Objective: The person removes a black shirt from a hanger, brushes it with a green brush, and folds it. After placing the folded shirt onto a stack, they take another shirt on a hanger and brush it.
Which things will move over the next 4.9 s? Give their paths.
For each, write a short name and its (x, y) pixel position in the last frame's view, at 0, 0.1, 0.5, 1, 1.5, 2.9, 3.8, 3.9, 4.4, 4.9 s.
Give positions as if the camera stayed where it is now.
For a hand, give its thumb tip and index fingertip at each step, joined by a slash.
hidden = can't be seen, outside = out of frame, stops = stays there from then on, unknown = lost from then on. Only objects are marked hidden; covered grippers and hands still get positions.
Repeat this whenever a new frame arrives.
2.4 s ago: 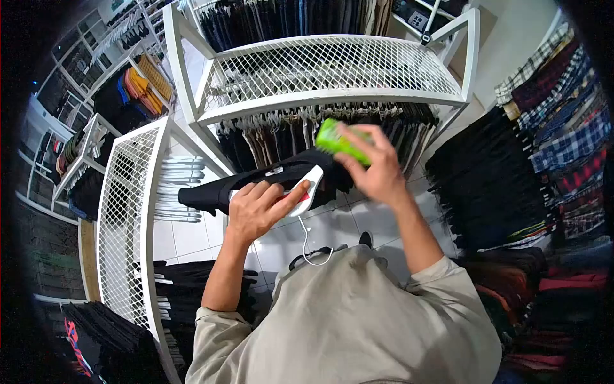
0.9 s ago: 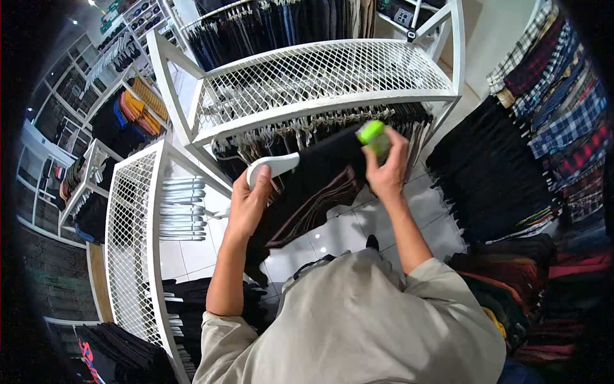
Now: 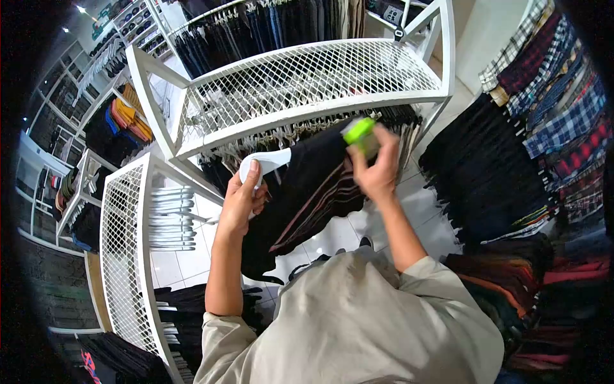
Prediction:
black T-shirt with pink print: (305, 197) (315, 186) (345, 155) (373, 145) (383, 176) (324, 149) (288, 86) (287, 89) (284, 88) (284, 80)
white hanger with red label: (259, 165) (260, 162) (303, 128) (357, 118) (393, 135) (332, 70) (276, 32) (277, 36) (276, 40) (282, 41)
green brush: (361, 136) (401, 127) (407, 100) (405, 72) (410, 72) stops
left hand: (256, 160)/(264, 175) (255, 158)/(263, 171) (299, 123)/(305, 138) (372, 126)/(359, 119) (399, 153)/(386, 136) (269, 119)/(254, 108) (250, 41)/(235, 50) (250, 43)/(237, 52) (239, 47)/(239, 53) (242, 36)/(240, 41)
right hand: (354, 148)/(375, 127) (391, 131)/(413, 119) (398, 106)/(417, 90) (401, 75)/(409, 66) (424, 171)/(426, 162) (395, 109)/(406, 89) (285, 29)/(290, 33) (276, 30)/(282, 32) (267, 29)/(269, 25) (267, 37)/(265, 33)

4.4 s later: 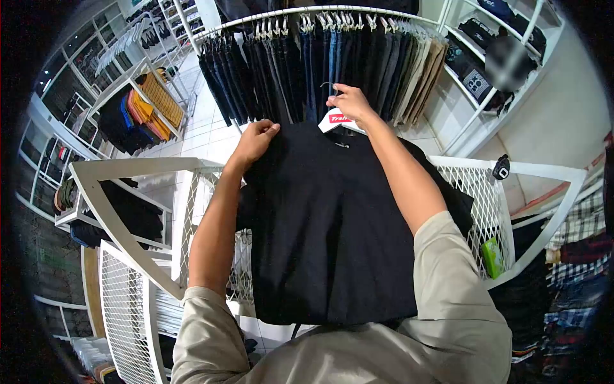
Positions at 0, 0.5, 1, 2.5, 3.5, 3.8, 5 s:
black T-shirt with pink print: (334, 226) (338, 217) (337, 224) (344, 243) (347, 278) (345, 283) (347, 269)
white hanger with red label: (338, 119) (350, 139) (343, 150) hidden hidden hidden hidden
left hand: (278, 126)/(276, 133) (285, 113)/(281, 116) (276, 114)/(272, 119) (311, 315)/(300, 311) (316, 348)/(309, 348) (299, 360)/(298, 363) (257, 316)/(255, 305)
right hand: (328, 97)/(333, 86) (327, 126)/(324, 110) (332, 162)/(331, 155) (416, 210)/(419, 198) (341, 355)/(346, 346) (351, 353)/(350, 348) (422, 306)/(420, 293)

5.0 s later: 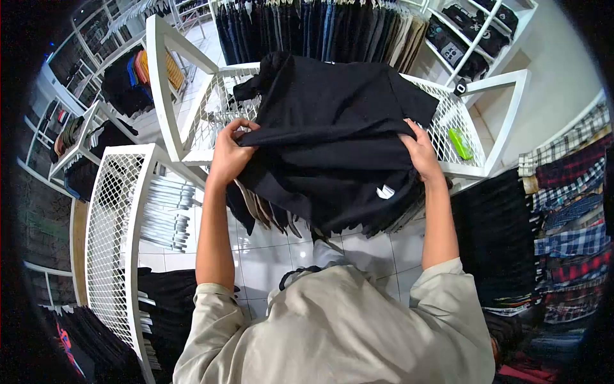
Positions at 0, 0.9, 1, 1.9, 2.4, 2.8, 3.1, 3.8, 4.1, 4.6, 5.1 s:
black T-shirt with pink print: (331, 134) (330, 112) (330, 112) (331, 117) (328, 121) stops
white hanger with red label: hidden hidden (305, 141) (340, 153) (343, 149) (309, 170) (227, 261) (149, 270) (142, 261) (149, 255) hidden
left hand: (255, 141)/(255, 130) (297, 159)/(296, 141) (297, 165)/(297, 137) (296, 176)/(285, 129) (339, 172)/(330, 176) (308, 196)/(302, 193) (225, 275)/(219, 267) (179, 281)/(175, 271) (157, 277)/(160, 265) (164, 276)/(171, 263) (200, 264)/(214, 248)
right hand: (395, 135)/(391, 125) (308, 145)/(317, 139) (304, 144)/(318, 126) (374, 225)/(385, 200) (357, 236)/(360, 215) (365, 202)/(360, 186) (316, 203)/(301, 189) (176, 272)/(172, 263) (156, 265)/(159, 260) (165, 264)/(168, 257) (224, 252)/(220, 237)

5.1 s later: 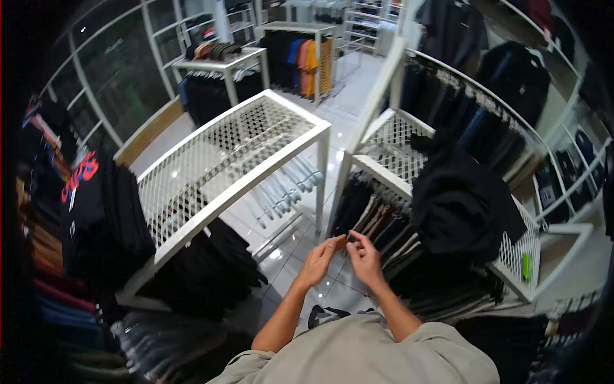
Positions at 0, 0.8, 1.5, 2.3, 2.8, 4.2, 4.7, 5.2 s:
black T-shirt with pink print: (460, 202) (460, 202) (441, 211) (502, 214) (488, 272) (468, 292) (453, 307) (495, 298)
left hand: (331, 240)/(342, 237) (472, 168)/(467, 164) (449, 135)/(442, 132) (483, 103)/(473, 90) (508, 161)/(491, 132) (521, 306)/(535, 294) (472, 268)/(462, 248) (550, 304)/(541, 297)
right hand: (349, 245)/(351, 232) (503, 197)/(505, 193) (498, 176)/(498, 181) (579, 218)/(582, 211) (591, 254)/(596, 247) (504, 306)/(502, 294) (530, 296)/(528, 290) (479, 323)/(493, 309)

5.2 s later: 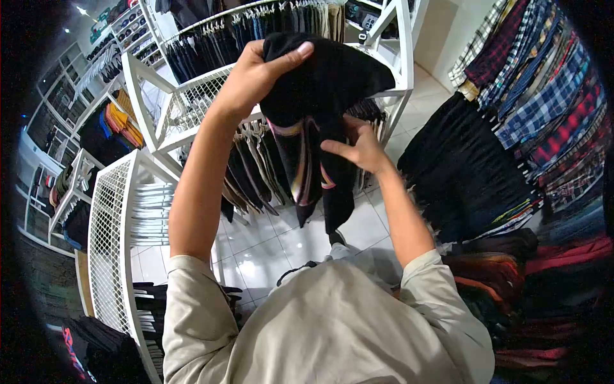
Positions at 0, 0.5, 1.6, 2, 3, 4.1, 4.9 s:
black T-shirt with pink print: (317, 115) (240, 138) (231, 91) (249, 61) (256, 102) (250, 89) (245, 102)
left hand: (311, 52)/(307, 62) (189, 41)/(192, 45) (116, 87)/(119, 90) (163, 34)/(158, 42) (175, 104)/(178, 88) (186, 96)/(182, 90) (225, 161)/(225, 164)
right hand: (324, 145)/(327, 123) (302, 184)/(308, 172) (382, 34)/(379, 33) (323, 3)/(327, 9) (329, 52)/(330, 48) (276, 69)/(277, 65) (255, 119)/(252, 108)

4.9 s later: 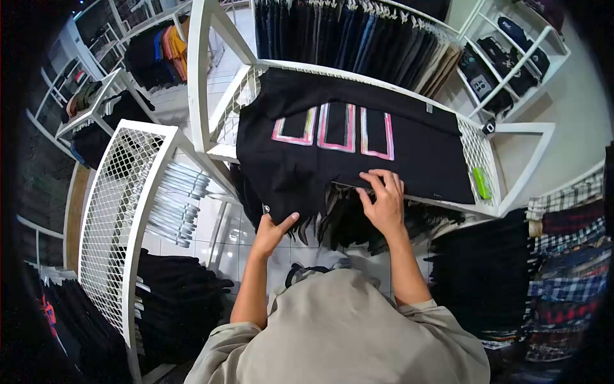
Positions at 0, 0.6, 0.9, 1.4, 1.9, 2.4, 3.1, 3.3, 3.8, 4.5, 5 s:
black T-shirt with pink print: (345, 139) (366, 134) (376, 127) (371, 126) (371, 126) (371, 126) (368, 125) (369, 124) (343, 113) (309, 126) (311, 104)
left hand: (298, 216)/(295, 213) (255, 149)/(265, 143) (271, 68)/(279, 68) (368, 104)/(360, 106) (457, 178)/(453, 165) (468, 180)/(469, 167) (466, 171)/(465, 168) (468, 155)/(463, 152) (370, 92)/(371, 95) (237, 105)/(227, 112) (269, 86)/(251, 73)
right hand: (361, 190)/(364, 175) (440, 195)/(440, 181) (476, 169)/(478, 164) (475, 164)/(483, 155) (483, 181)/(491, 168) (478, 144)/(481, 135) (444, 116)/(449, 114) (448, 114)/(452, 112) (415, 55)/(406, 50) (277, 74)/(283, 65) (315, 38)/(318, 36)

